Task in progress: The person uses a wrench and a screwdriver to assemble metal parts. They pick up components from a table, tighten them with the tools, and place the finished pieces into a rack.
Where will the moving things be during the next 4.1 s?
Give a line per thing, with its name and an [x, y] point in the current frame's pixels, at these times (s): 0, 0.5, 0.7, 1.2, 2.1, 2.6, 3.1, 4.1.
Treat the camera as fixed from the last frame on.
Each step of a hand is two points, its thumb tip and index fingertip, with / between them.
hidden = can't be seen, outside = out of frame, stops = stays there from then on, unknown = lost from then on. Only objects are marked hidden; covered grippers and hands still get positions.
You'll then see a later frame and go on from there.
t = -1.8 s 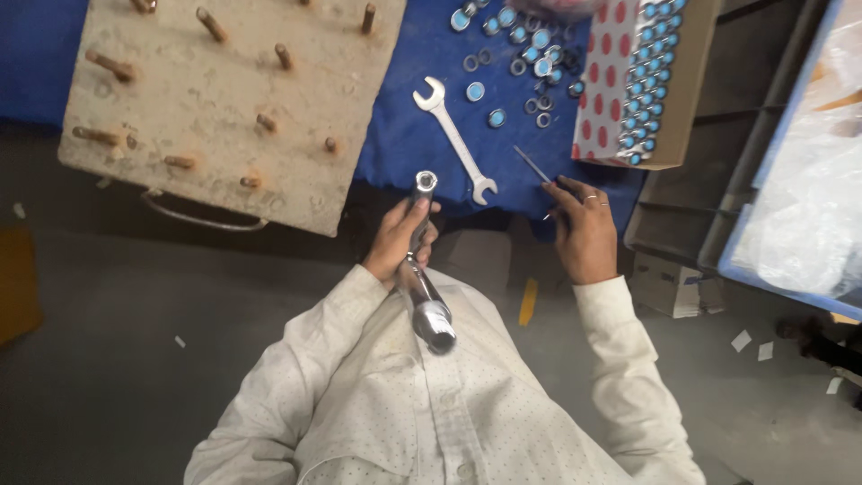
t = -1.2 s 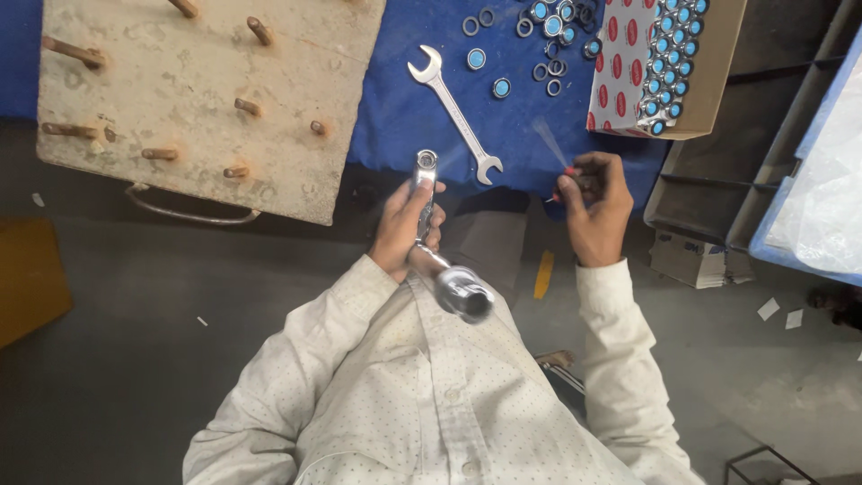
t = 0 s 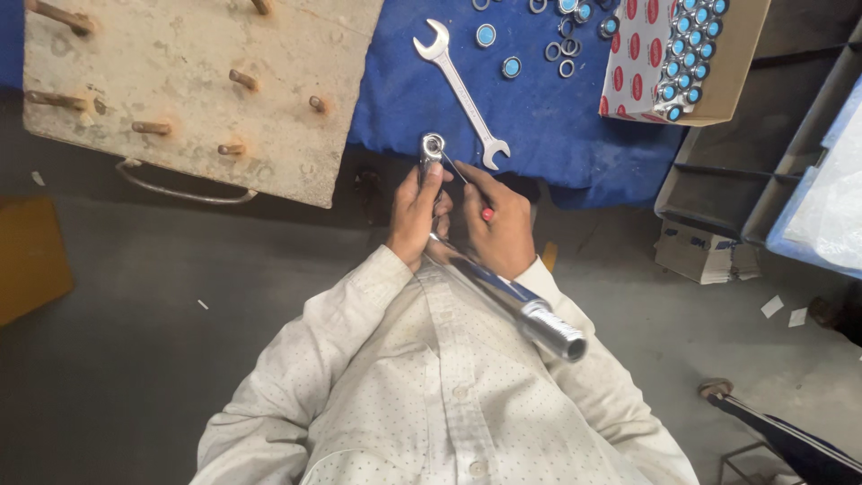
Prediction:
chrome faucet with threaded stem: [474, 275] [419, 275] [411, 280] [386, 284] [409, 252] [476, 257] [492, 272] [484, 275]
red T-handle screwdriver: [473, 193] [487, 188] [495, 177] [456, 213] [454, 184] [460, 153] [473, 154] [500, 160]
right hand: [468, 187]/[461, 159] [474, 173]/[467, 151] [477, 172]/[466, 156] [454, 198]/[451, 163] [457, 189]/[450, 162] [474, 176]/[461, 148] [493, 172]/[468, 146] [491, 166]/[477, 154]

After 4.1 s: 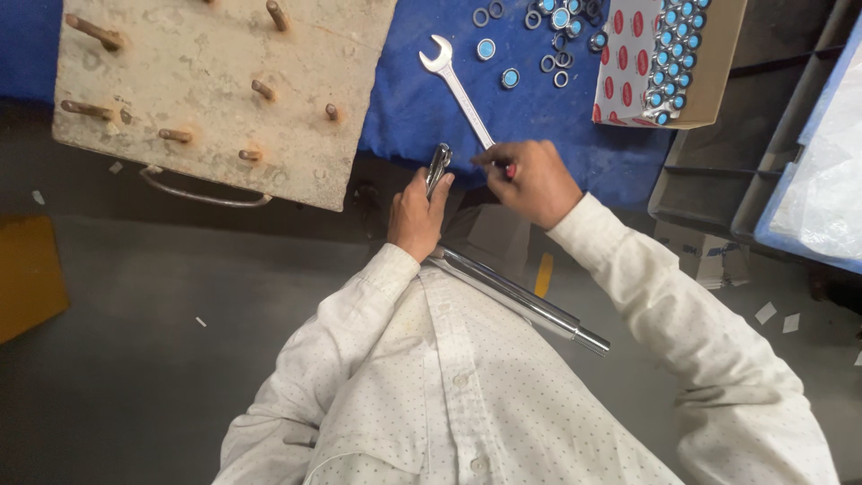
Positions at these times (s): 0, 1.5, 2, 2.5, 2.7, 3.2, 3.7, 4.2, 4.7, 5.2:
chrome faucet with threaded stem: [485, 279] [485, 274] [493, 252] [400, 243] [396, 247] [411, 220] [368, 217] [323, 218] [350, 258] [410, 235]
red T-handle screwdriver: [498, 166] [501, 147] [554, 149] [575, 138] stops
left hand: [449, 175]/[438, 188] [450, 167]/[443, 184] [442, 152]/[440, 175] [425, 160]/[432, 189] [426, 156]/[436, 185] [429, 153]/[438, 182] [418, 134]/[429, 164] [394, 101]/[409, 131] [407, 153]/[428, 178] [409, 146]/[426, 170]
right hand: [490, 172]/[476, 161] [495, 154]/[482, 146] [537, 155]/[538, 130] [558, 184]/[585, 131] [565, 183]/[584, 148] [562, 156]/[564, 144] [498, 124]/[496, 116] [487, 124]/[489, 119] [509, 98]/[509, 94] outside

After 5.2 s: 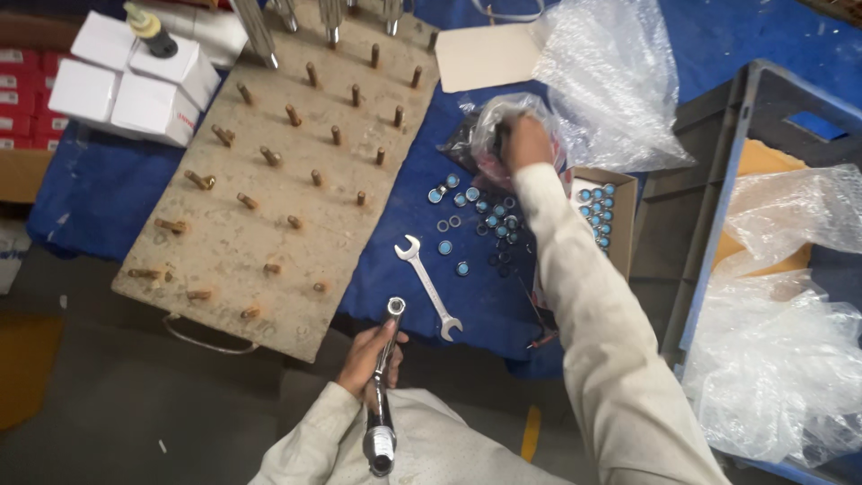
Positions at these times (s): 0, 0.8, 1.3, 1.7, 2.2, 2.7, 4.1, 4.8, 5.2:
chrome faucet with threaded stem: [379, 401] [364, 397] [378, 418] [377, 418] [378, 418] [385, 423] stops
red T-handle screwdriver: [537, 321] [537, 321] [537, 321] [537, 321] [537, 321] [527, 311] [429, 336] [417, 340] [415, 338]
right hand: [506, 130]/[502, 123] [492, 217]/[494, 217] [391, 319]/[397, 312] [398, 313]/[399, 310] [398, 319]/[400, 314] [513, 339]/[514, 327] [428, 347]/[419, 336] [420, 352]/[414, 343] [419, 350]/[414, 342]

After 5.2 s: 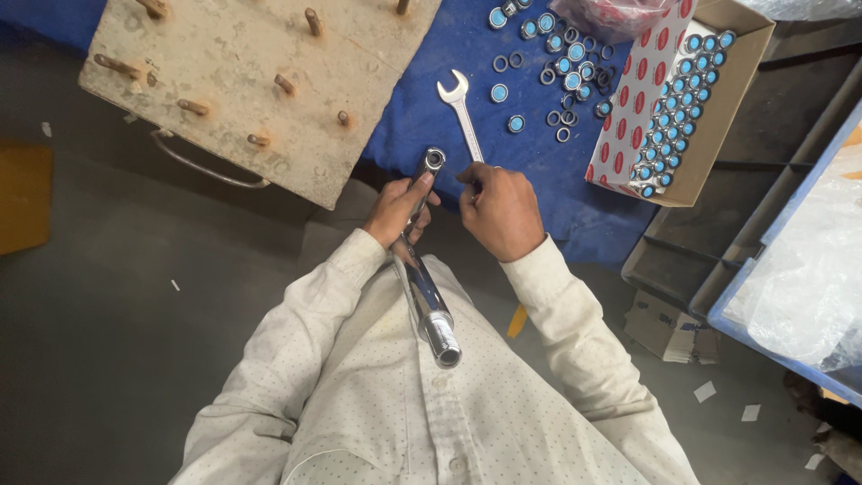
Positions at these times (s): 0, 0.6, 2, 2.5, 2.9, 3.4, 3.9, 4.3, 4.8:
chrome faucet with threaded stem: [416, 273] [415, 273] [408, 270] [413, 267] [429, 267] stops
red T-handle screwdriver: [461, 179] [471, 171] [551, 177] [548, 185] stops
chrome aerator with blue insert: [516, 123] [516, 123] [516, 123] [507, 127] [444, 154] [417, 164] [420, 164] stops
right hand: [470, 186]/[463, 178] [475, 177]/[465, 167] [547, 207]/[554, 174] [503, 130]/[516, 113] [441, 162]/[440, 143] [436, 172]/[412, 147] [443, 166]/[421, 150] [444, 170]/[416, 154] [437, 163]/[425, 150]

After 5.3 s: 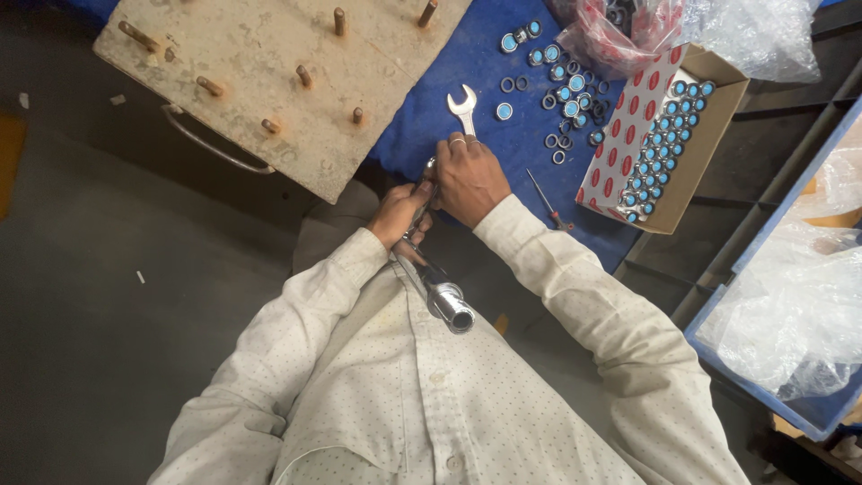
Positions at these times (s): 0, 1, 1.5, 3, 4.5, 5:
chrome faucet with threaded stem: [424, 267] [447, 269] [441, 261] [459, 271] stops
right hand: [436, 178]/[448, 160] [426, 151]/[452, 172] [427, 169]/[444, 157] [457, 176]/[443, 158] [446, 176]/[450, 159] [432, 177]/[450, 164]

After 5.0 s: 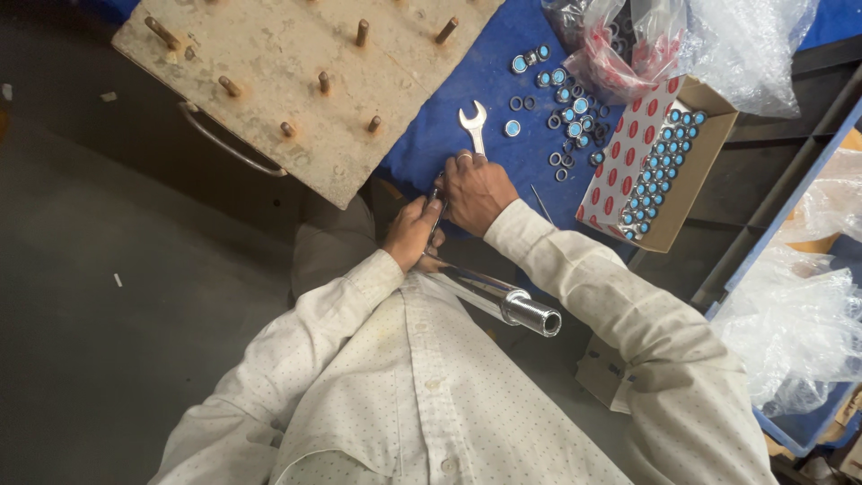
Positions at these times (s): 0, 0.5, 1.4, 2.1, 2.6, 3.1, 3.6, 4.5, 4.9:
chrome faucet with threaded stem: [461, 279] [428, 276] [398, 305] [415, 309] [422, 297] [407, 288] [404, 286] [412, 303] [415, 308]
silver open-ended wrench: [480, 148] [483, 165] [508, 152] [451, 233] [514, 202] hidden hidden [482, 221] [488, 209]
chrome aerator with blue insert: [448, 178] [448, 181] [457, 197] [451, 192] stops
right hand: [439, 187]/[457, 175] [479, 182]/[497, 167] [486, 174]/[492, 163] [450, 223]/[446, 230] [499, 203]/[504, 187] [527, 337]/[506, 205] [529, 347]/[512, 278] [470, 211]/[472, 231] [462, 204]/[471, 209]

